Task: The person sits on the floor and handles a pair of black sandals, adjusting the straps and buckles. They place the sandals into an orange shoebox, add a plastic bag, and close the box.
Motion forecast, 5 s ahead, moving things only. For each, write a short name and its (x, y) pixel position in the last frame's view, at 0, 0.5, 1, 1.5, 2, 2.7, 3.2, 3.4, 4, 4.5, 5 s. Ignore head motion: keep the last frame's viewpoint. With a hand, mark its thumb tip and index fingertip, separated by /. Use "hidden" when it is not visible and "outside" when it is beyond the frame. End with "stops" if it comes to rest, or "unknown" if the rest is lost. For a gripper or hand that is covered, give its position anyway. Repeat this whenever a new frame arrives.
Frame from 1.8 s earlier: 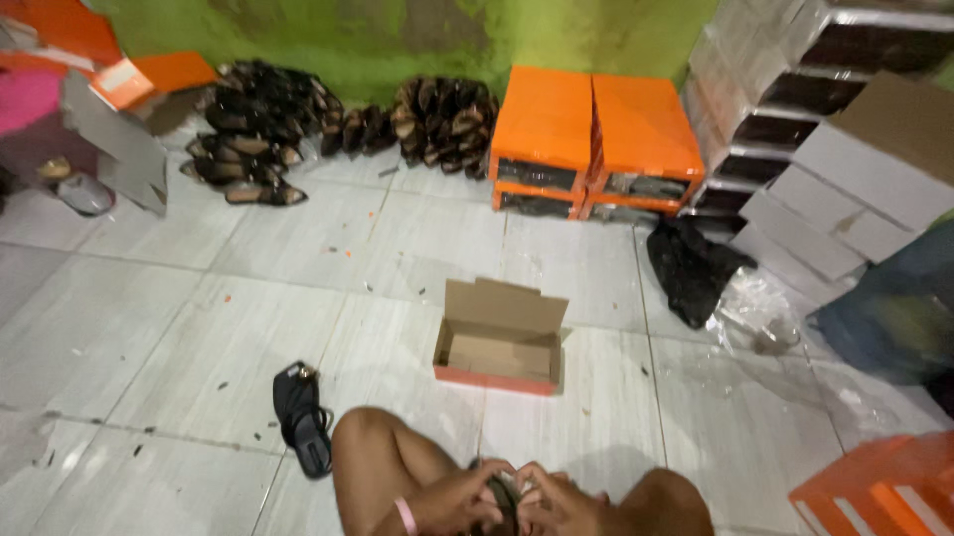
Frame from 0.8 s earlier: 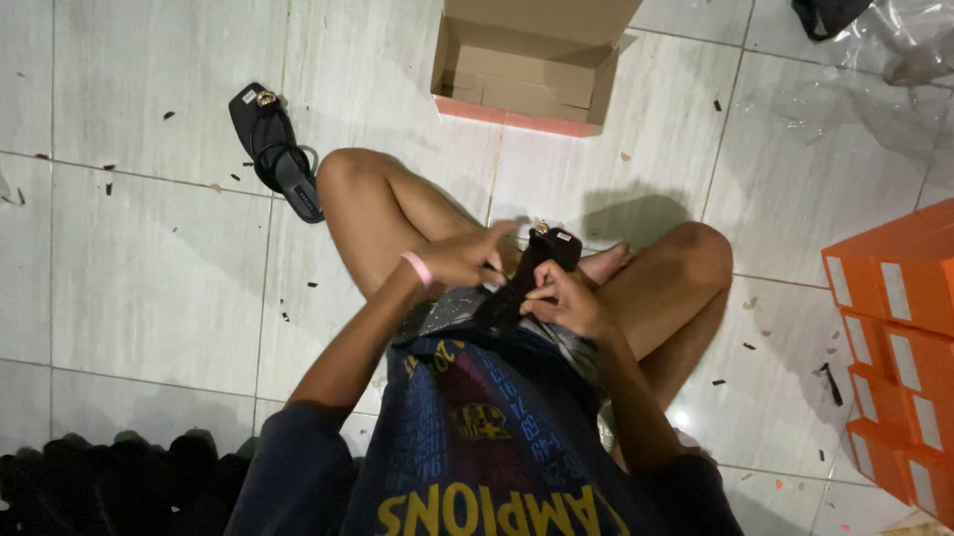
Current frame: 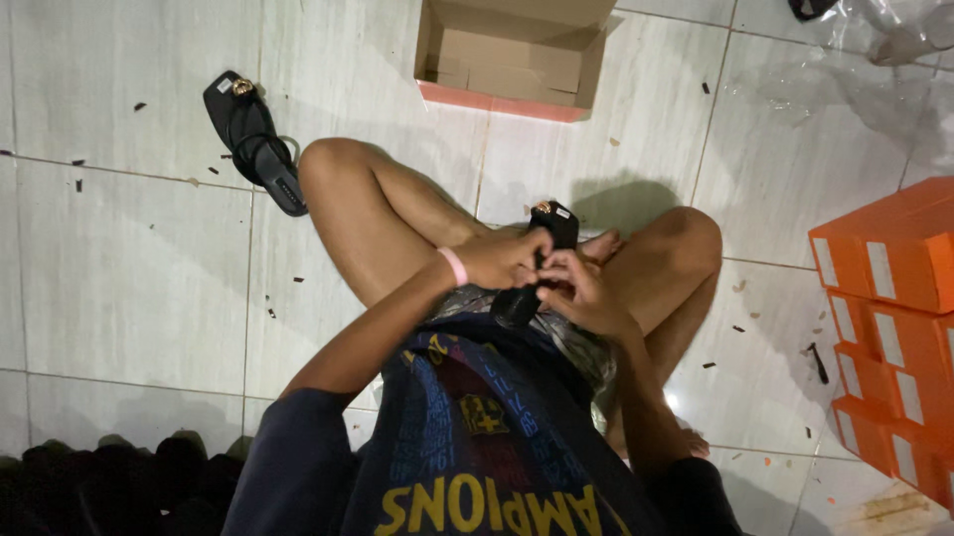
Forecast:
black sandal with gold ornament: (538, 261) (516, 267) (513, 266) (505, 269) (504, 256) (497, 219) (500, 210) (492, 243) (494, 246) stops
left hand: (527, 279)/(536, 252) (517, 272)/(517, 249) (506, 288)/(502, 265) (493, 224)/(493, 219) (512, 222)/(494, 205) (492, 205)/(460, 180) (500, 220)/(470, 200) (484, 212)/(454, 196) (501, 242)/(471, 220) (511, 258)/(489, 242) (492, 222)/(467, 212)
right hand: (540, 292)/(548, 271) (565, 292)/(574, 281) (546, 283)/(551, 274) (522, 243)/(514, 247) (519, 250)/(519, 230) (517, 256)/(527, 228) (510, 248)/(527, 238) (510, 263)/(525, 255) (515, 272)/(531, 263) (518, 269)/(537, 267) (514, 278)/(535, 277)

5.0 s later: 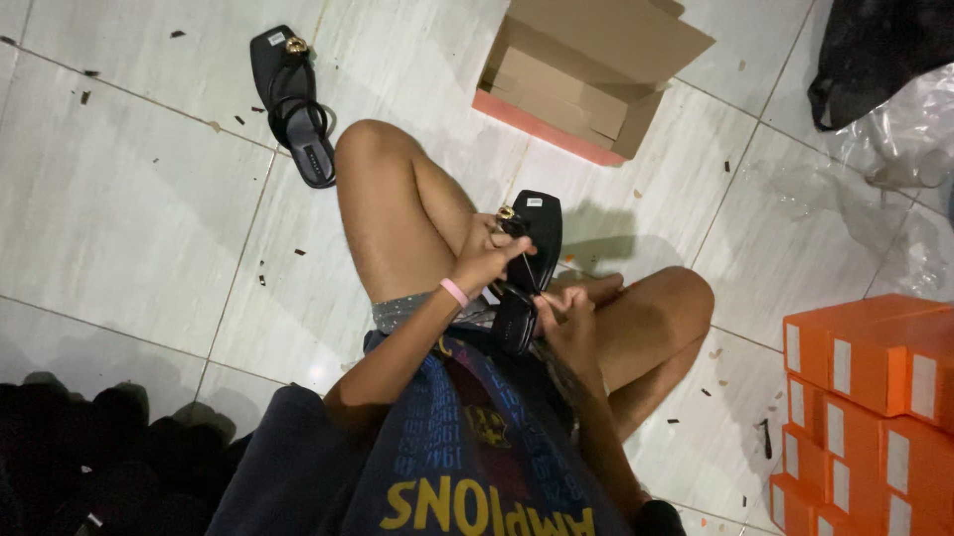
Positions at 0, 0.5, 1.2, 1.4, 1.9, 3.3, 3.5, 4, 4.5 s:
black sandal with gold ornament: (526, 265) (529, 248) (509, 260) (474, 254) (530, 153) (500, 204) (555, 187) stops
black sandal with gold ornament: (294, 106) (294, 106) (294, 106) (294, 106) (281, 122) (410, 152) (465, 178) (502, 214) (520, 282)
left hand: (523, 238)/(499, 223) (531, 238)/(503, 223) (503, 226)/(484, 215) (458, 222)/(449, 210) (306, 179)/(245, 167) (383, 270)/(341, 189) (419, 286)/(388, 205) (464, 297)/(449, 236) (525, 310)/(536, 300)
right hand: (536, 297)/(557, 300) (539, 284)/(556, 280) (523, 269)/(537, 252) (502, 299)/(517, 274) (590, 196)/(600, 175) (563, 189)/(569, 161) (581, 189)/(593, 156) (508, 262)/(497, 262) (565, 292)/(560, 279)

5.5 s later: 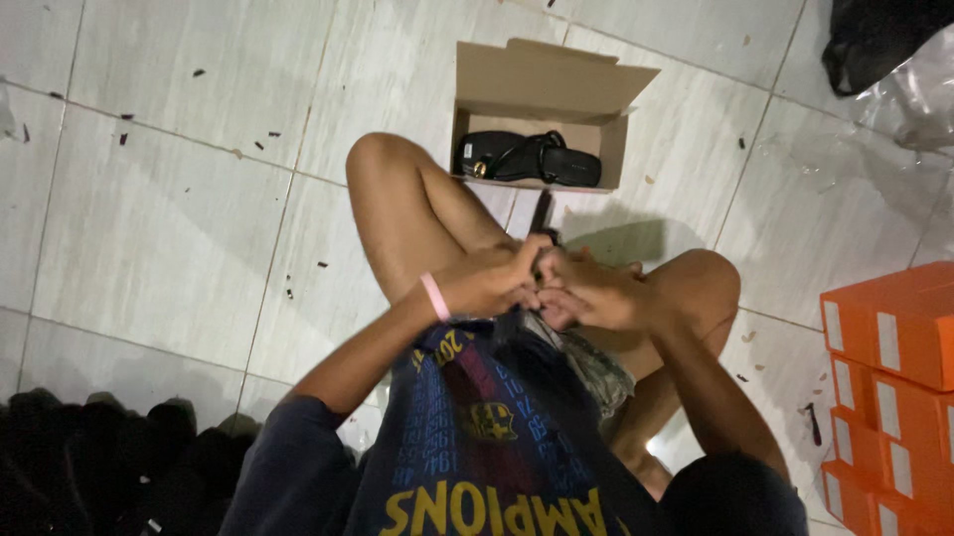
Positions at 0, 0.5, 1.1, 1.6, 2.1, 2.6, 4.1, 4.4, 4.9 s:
black sandal with gold ornament: (538, 246) (518, 269) (505, 265) (527, 287) (528, 294) (534, 296) (539, 306) (539, 294) (528, 273)
left hand: (528, 294)/(547, 253) (544, 305)/(570, 241) (513, 285)/(539, 237) (533, 297)/(561, 255) (528, 299)/(560, 243) (519, 304)/(535, 266) (514, 298)/(527, 272) (535, 303)/(552, 269) (541, 300)/(555, 270)
right hand: (547, 301)/(548, 281) (556, 310)/(563, 294) (568, 300)/(576, 292) (545, 310)/(556, 300) (541, 317)/(563, 304) (544, 316)/(546, 294) (548, 326)/(565, 309) (549, 313)/(561, 302) (553, 310)/(559, 300)

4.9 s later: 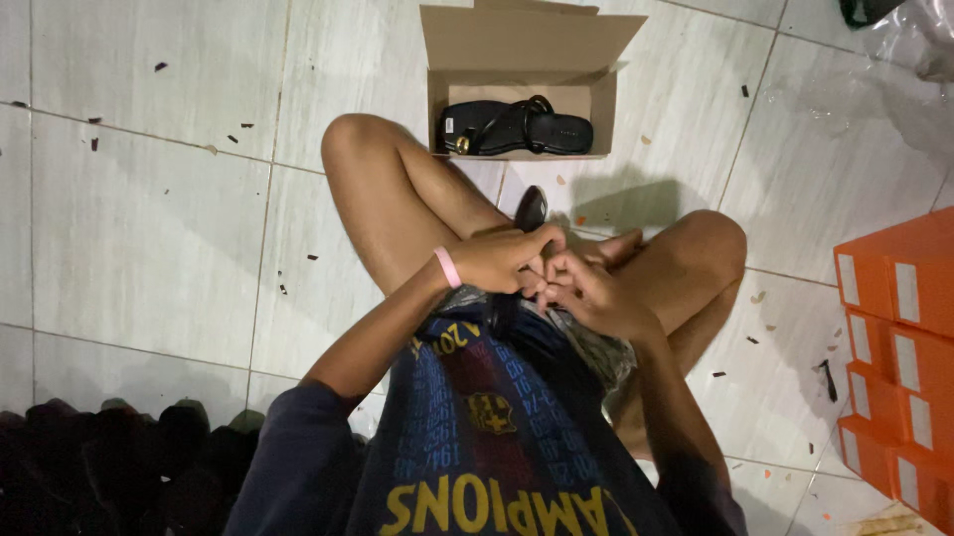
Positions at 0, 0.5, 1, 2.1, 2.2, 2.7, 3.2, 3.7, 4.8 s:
black sandal with gold ornament: (520, 256) (517, 262) (507, 261) (494, 259) (496, 260) (492, 255) (495, 262) (503, 253) (516, 131)
left hand: (535, 284)/(548, 251) (527, 285)/(538, 257) (515, 285)/(519, 251) (504, 283)/(521, 251) (497, 281)/(511, 251) (467, 232)/(480, 201) (495, 256)/(505, 225) (499, 268)/(492, 231) (478, 151)/(479, 91)
right hand: (548, 293)/(554, 282) (559, 299)/(566, 285) (557, 295)/(571, 285) (509, 288)/(518, 274) (504, 290)/(507, 272) (508, 300)/(502, 273) (529, 245)/(516, 240) (537, 229)/(532, 230) (585, 156)/(607, 139)

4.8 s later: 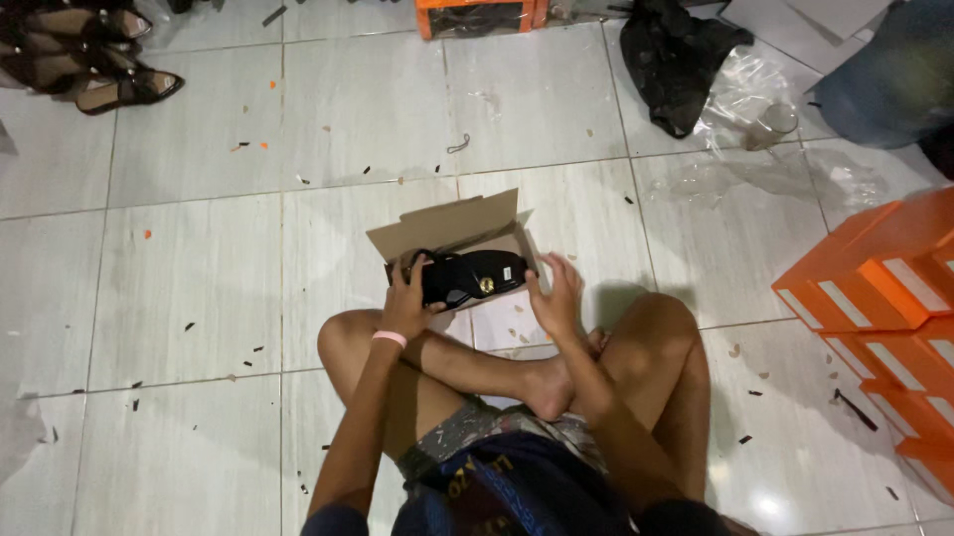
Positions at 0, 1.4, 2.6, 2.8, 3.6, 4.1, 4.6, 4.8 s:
black sandal with gold ornament: (465, 277) outside hidden hidden hidden hidden hidden hidden
open orange shoebox: (458, 258) outside hidden hidden hidden hidden hidden hidden
left hand: (442, 300)/(428, 259) (859, 283)/(853, 198) (486, 386)/(477, 370) (530, 360)/(523, 331) (694, 464)/(717, 435) (661, 354)/(673, 333) (611, 194)/(612, 181) (600, 205)/(600, 197)
right hand: (522, 276)/(533, 259) outside (594, 427)/(604, 383) (675, 451)/(713, 419) outside outside outside outside

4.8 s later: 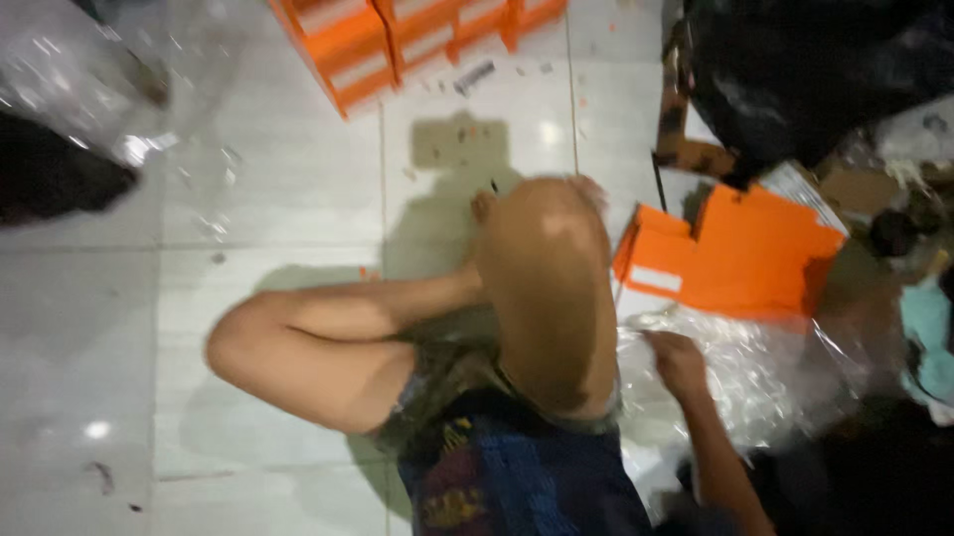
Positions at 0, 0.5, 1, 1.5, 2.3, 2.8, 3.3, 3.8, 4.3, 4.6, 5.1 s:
clear plastic bag: (730, 365) (714, 276) (553, 20) (467, 52) (412, 134) (369, 195) (340, 182) (335, 189) (339, 201) (344, 206) (345, 214)
left hand: (206, 292)/(197, 289) (281, 267)/(245, 238) (351, 255)/(355, 245) (403, 198)/(406, 180) (331, 165)/(342, 160) (323, 202)/(314, 191) (287, 207)/(280, 208) (275, 203)/(276, 179) (288, 195)/(285, 166) (279, 204)/(301, 194) (310, 194)/(291, 206)
right hand: (657, 343)/(646, 333) (866, 145)/(855, 152) outside outside (465, 23)/outside (371, 89)/(360, 93) (357, 113)/(325, 80) (333, 165)/(318, 178) (331, 171)/(319, 171) (336, 161)/(316, 163) (338, 169)/(323, 170)

